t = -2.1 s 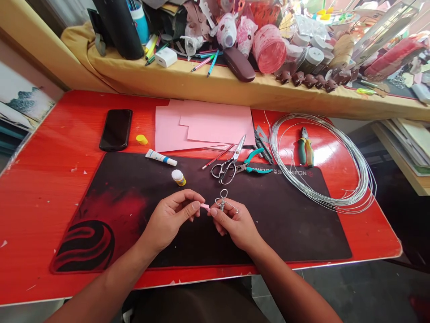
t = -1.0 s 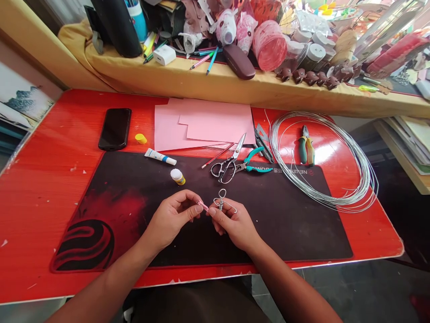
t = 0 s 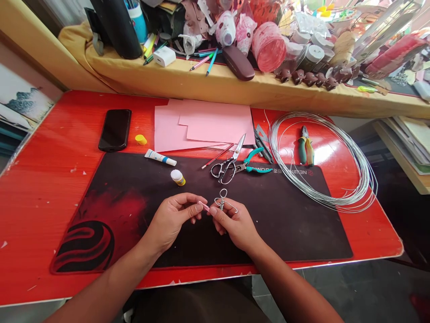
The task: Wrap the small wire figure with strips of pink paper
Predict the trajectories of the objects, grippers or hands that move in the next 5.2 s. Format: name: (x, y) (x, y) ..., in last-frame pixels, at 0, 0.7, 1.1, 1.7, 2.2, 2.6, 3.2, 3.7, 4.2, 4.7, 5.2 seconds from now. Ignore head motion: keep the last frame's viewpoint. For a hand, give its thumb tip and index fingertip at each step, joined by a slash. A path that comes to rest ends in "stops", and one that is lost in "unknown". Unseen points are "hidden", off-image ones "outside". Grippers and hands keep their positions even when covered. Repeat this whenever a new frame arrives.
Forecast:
small looped wire figure: (222, 203) (229, 181) (231, 180) (232, 180) (230, 181) (230, 180) (228, 183) stops
narrow pink paper strip: (205, 206) (211, 180) (217, 177) (217, 176) (217, 177) (216, 179) (213, 181) (213, 182) stops
yellow glue stick: (178, 178) (178, 178) (178, 178) (190, 144) stops
left hand: (206, 204)/(205, 202) (211, 186)/(212, 179) (185, 188)/(167, 160) (192, 151)/(191, 148) (194, 149)/(193, 145) (201, 177)/(201, 166) (212, 178)/(212, 177) (211, 176)/(211, 177) (211, 179)/(210, 178) stops
right hand: (209, 206)/(213, 217) (215, 183)/(216, 193) (221, 178)/(219, 188) (221, 179)/(218, 189) (221, 178)/(218, 188) (220, 180)/(219, 190) (218, 183)/(217, 192) stops

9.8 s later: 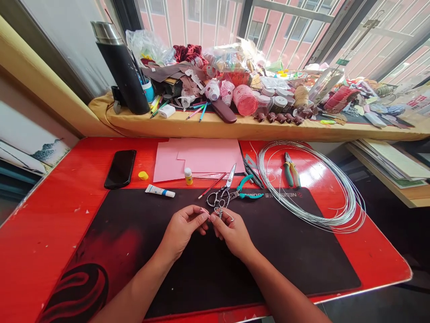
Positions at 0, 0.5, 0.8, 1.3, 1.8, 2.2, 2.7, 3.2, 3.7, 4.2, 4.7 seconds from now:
left hand: (211, 213)/(207, 215) (210, 212)/(208, 214) (210, 212)/(208, 213) (210, 213)/(206, 216) (210, 215)/(208, 215) (211, 214)/(208, 216) (206, 209)/(204, 210) (209, 211)/(209, 212) (207, 209)/(204, 212) (202, 207)/(201, 206) (210, 213)/(207, 213)

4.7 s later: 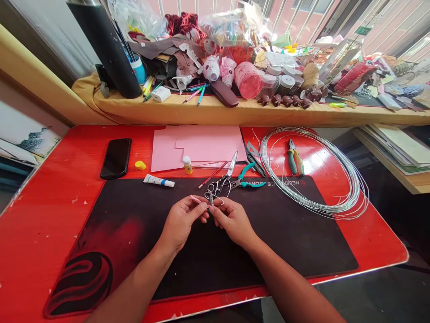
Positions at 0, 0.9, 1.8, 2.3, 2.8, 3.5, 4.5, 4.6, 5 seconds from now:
small looped wire figure: (212, 199) (206, 194) (208, 193) (206, 193) (205, 193) (202, 196) (206, 201) (204, 199) (195, 194)
left hand: (211, 203)/(207, 203) (208, 201)/(204, 199) (208, 203)/(205, 197) (209, 201)/(204, 199) (209, 202)/(204, 198) (206, 200)/(204, 199) (212, 204)/(206, 205) (210, 203)/(204, 203) (201, 197)/(199, 196)

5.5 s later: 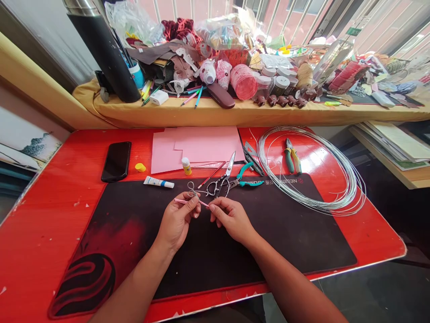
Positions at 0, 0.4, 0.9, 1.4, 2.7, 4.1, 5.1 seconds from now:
small looped wire figure: (196, 193) (204, 195) (211, 192) (210, 191) (209, 191) (191, 202) (187, 207)
narrow pink paper strip: (201, 203) (196, 205) (202, 198) (202, 199) (202, 198) (197, 220) (192, 230)
silver metal scissors: (226, 176) (226, 176) (226, 176) (226, 176) (226, 176) (225, 175) (231, 184)
left hand: (199, 196)/(197, 197) (208, 201)/(206, 197) (199, 198)/(198, 190) (196, 196)/(195, 194) (198, 197)/(198, 194) (188, 204)/(187, 205) (189, 210)/(190, 209)
right hand: (209, 205)/(208, 211) (208, 205)/(208, 211) (212, 201)/(212, 207) (212, 202)/(212, 207) (212, 201)/(211, 206) (210, 188)/(217, 185) (224, 204)/(230, 200)

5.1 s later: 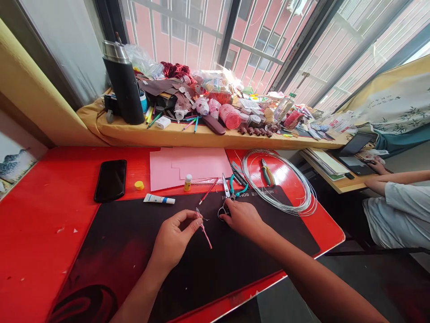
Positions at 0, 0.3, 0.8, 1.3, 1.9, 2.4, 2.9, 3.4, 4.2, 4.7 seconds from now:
small looped wire figure: (200, 216) (200, 216) (198, 217) (199, 217) (198, 217) (198, 220) (207, 223) (210, 223) (199, 218) (188, 213)
narrow pink paper strip: (206, 236) (206, 236) (204, 237) (201, 237) (197, 238) (199, 242) (204, 246) (206, 249) (191, 240) (180, 234)
silver metal scissors: (227, 196) (227, 197) (230, 204) (234, 216) (228, 234) (226, 230) (215, 210) (215, 209) (218, 214) (224, 234)
left hand: (203, 218)/(201, 218) (203, 218)/(202, 218) (202, 218)/(201, 218) (201, 215)/(201, 215) (203, 213)/(202, 213) (204, 215)/(200, 209) (209, 225)/(204, 220) (212, 228)/(211, 221) (204, 216)/(201, 218) (194, 210)/(190, 212)
right hand: (223, 215)/(227, 210) (222, 212)/(223, 205) (232, 211)/(233, 206) (239, 234)/(236, 224) (241, 267)/(228, 241) (236, 255)/(225, 237) (214, 226)/(209, 220) (212, 220)/(212, 223) (222, 232)/(216, 223) (232, 265)/(223, 248)

